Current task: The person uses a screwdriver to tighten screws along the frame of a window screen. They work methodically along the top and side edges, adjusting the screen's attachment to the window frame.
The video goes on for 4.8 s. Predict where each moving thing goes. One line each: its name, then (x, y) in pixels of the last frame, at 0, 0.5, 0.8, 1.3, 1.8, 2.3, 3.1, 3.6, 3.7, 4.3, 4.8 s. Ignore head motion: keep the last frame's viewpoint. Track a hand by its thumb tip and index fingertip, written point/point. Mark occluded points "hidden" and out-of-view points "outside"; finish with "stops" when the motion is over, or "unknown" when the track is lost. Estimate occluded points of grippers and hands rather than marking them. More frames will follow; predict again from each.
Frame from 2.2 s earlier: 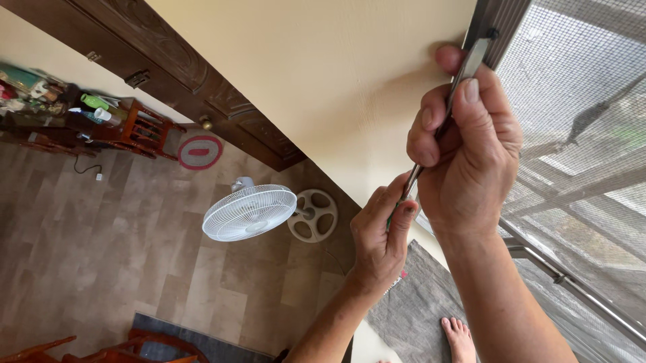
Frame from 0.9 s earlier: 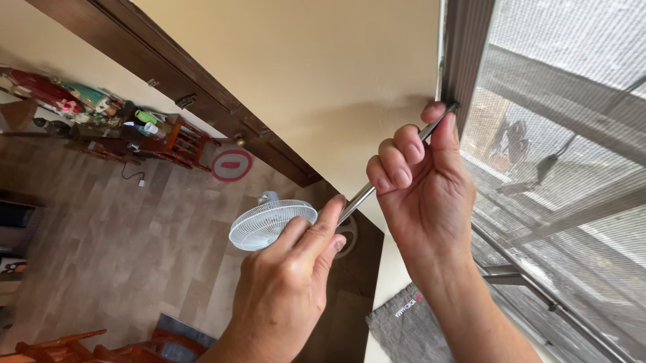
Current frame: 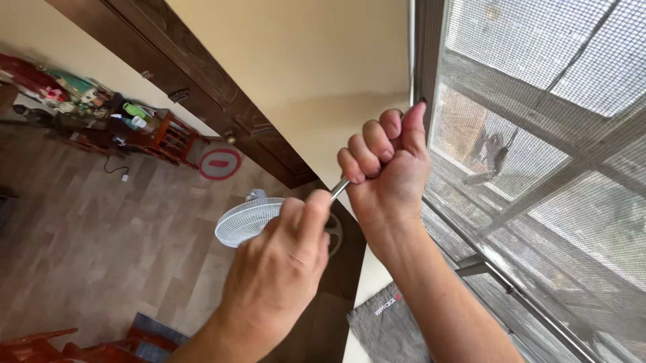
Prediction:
green-handled screwdriver: (341, 187) (343, 191) (342, 200) (342, 197) (338, 203) (343, 194) (337, 176) (336, 173) (335, 173) (370, 265) outside
left hand: (319, 237)/(318, 201) (295, 221)/(320, 205) (300, 229)/(317, 210) (297, 236)/(316, 208) (291, 247)/(309, 223) (307, 245)/(326, 213) (314, 218)/(312, 185) (303, 220)/(298, 182) (304, 227)/(298, 188) (359, 302)/(353, 281) outside
right hand: (425, 112)/(394, 140) (442, 116)/(404, 145) (435, 114)/(402, 142) (424, 116)/(395, 137) (414, 123)/(390, 140) (415, 126)/(392, 138) (408, 110)/(382, 121) (410, 110)/(379, 120) (410, 114)/(379, 124) (405, 220)/(402, 200) outside

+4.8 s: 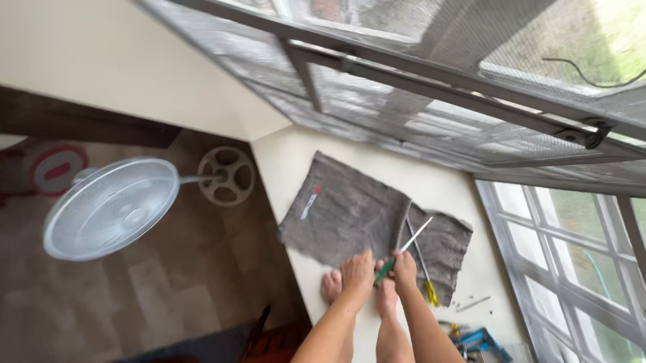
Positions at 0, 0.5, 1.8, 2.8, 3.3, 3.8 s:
green-handled screwdriver: (402, 250) (383, 252) stops
long yellow-handled screwdriver: (424, 270) (416, 264) (368, 263) outside hidden hidden
left hand: (374, 256)/(367, 257) (371, 250)/(367, 248) (309, 286)/(307, 289) (213, 345)/(202, 315) (9, 351)/outside outside
right hand: (392, 247)/(389, 250) (404, 259)/(410, 253) (341, 244)/(345, 244) outside unknown

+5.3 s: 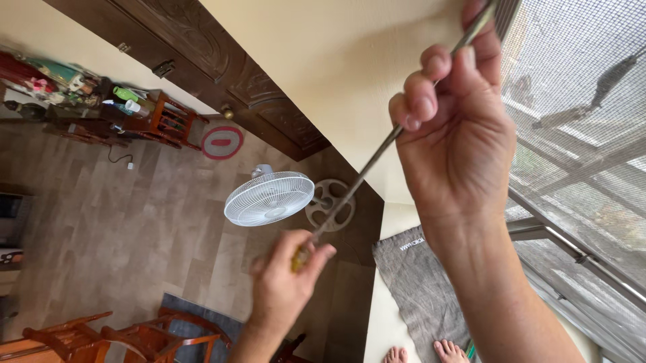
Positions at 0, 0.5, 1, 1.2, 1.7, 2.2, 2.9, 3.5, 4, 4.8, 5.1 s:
long yellow-handled screwdriver: (382, 149) (366, 123) (368, 121) (368, 118) (343, 134) (344, 166) (330, 208) (336, 219) (367, 219) (340, 215) (347, 218)
left hand: (334, 244)/(315, 233) (283, 208)/(273, 206) (284, 209)/(274, 207) (277, 209)/(268, 208) (254, 207)/(234, 213) (230, 262)/(210, 247) (231, 312)/(210, 293) (249, 349)/(254, 312) unknown
right hand: (468, 53)/(471, 19) (472, 38)/(485, 5) (473, 29)/(488, 1) (479, 29)/(476, 14) (421, 84)/(372, 96) (436, 107)/(391, 137) (425, 133)/(383, 171) (432, 134)/(395, 174) (414, 141)/(386, 165) (415, 139)/(381, 163) (419, 131)/(387, 150)

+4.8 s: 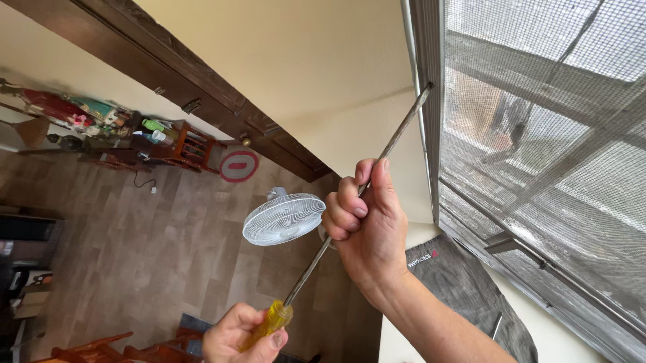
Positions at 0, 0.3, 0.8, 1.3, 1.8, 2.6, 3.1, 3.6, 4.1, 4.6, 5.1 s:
long yellow-handled screwdriver: (338, 227) (343, 229) (343, 224) (345, 221) (357, 242) (477, 94) (461, 101) (461, 103) (471, 103) (474, 105) (483, 120)
small dark screw: (430, 86) (430, 86) (430, 86) (430, 86) (430, 86) hidden hidden (387, 74) (393, 74) (396, 76) hidden
left hand: (279, 335)/(267, 324) (282, 332)/(289, 314) (289, 333)/(281, 326) (272, 312)/(275, 297) (317, 320)/(304, 313) (390, 82)/(393, 70) (387, 77)/(381, 67) (387, 76)/(382, 72) (393, 79)/(384, 71) (396, 77)/(388, 70) (402, 130)/(412, 130)
right hand: (390, 161)/(364, 181) (394, 154)/(368, 171) (399, 148)/(376, 166) (404, 148)/(381, 159) (388, 160)/(372, 172) (473, 109)/(472, 101) (460, 114)/(455, 106) (459, 110)/(454, 105) (469, 111)/(463, 106) (471, 111)/(465, 107) (455, 126)/(457, 118)

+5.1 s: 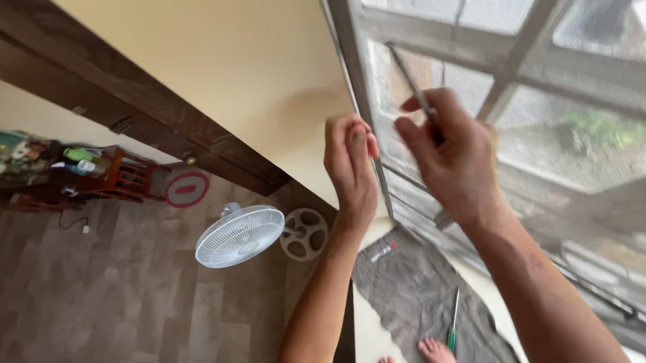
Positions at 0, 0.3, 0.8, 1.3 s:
long yellow-handled screwdriver: (426, 109) (431, 274) outside outside
left hand: (353, 126)/(363, 125) (390, 243)/(399, 244) (464, 333)/(456, 340) outside
right hand: (402, 117)/(403, 109) (402, 247)/(403, 241) (470, 345)/(465, 344) outside

